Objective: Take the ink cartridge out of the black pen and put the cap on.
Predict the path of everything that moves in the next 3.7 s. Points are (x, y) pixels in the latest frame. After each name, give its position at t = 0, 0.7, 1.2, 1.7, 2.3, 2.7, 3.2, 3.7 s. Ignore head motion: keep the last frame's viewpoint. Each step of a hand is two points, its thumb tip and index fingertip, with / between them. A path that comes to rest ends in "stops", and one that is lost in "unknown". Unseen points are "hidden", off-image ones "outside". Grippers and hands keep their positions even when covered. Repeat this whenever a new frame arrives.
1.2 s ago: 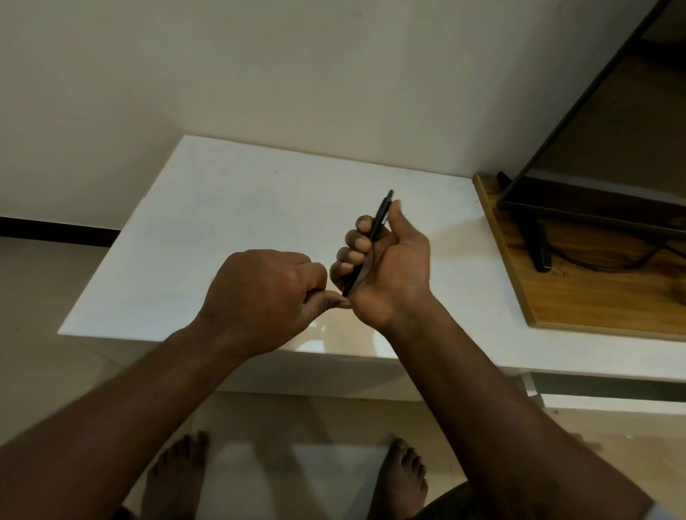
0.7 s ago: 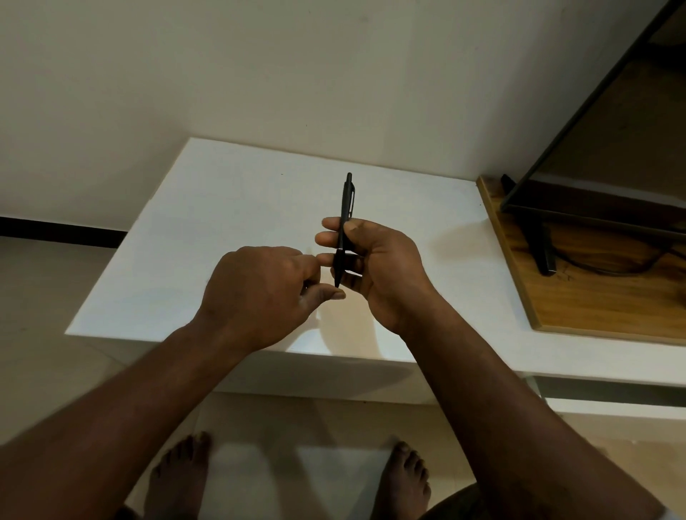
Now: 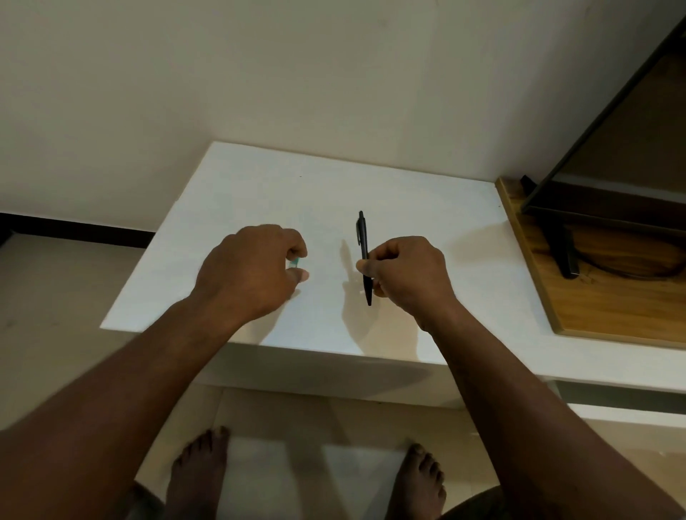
black pen: (366, 257) (361, 278) (356, 276) stops
small teal case with white label: (294, 264) (290, 276) (311, 274) (316, 272) stops
left hand: (308, 272)/(301, 244) (292, 298)/(297, 240) (318, 293)/(315, 241) (322, 291)/(317, 242) (323, 291)/(316, 240) (322, 290)/(316, 240) (321, 291)/(315, 235) (318, 311)/(297, 258)
right hand: (363, 266)/(367, 273) (361, 282)/(369, 284) (357, 277)/(366, 281) (357, 273)/(367, 279) (355, 276)/(364, 280) (354, 277)/(363, 280) (342, 263)/(366, 285) (345, 290)/(368, 299)

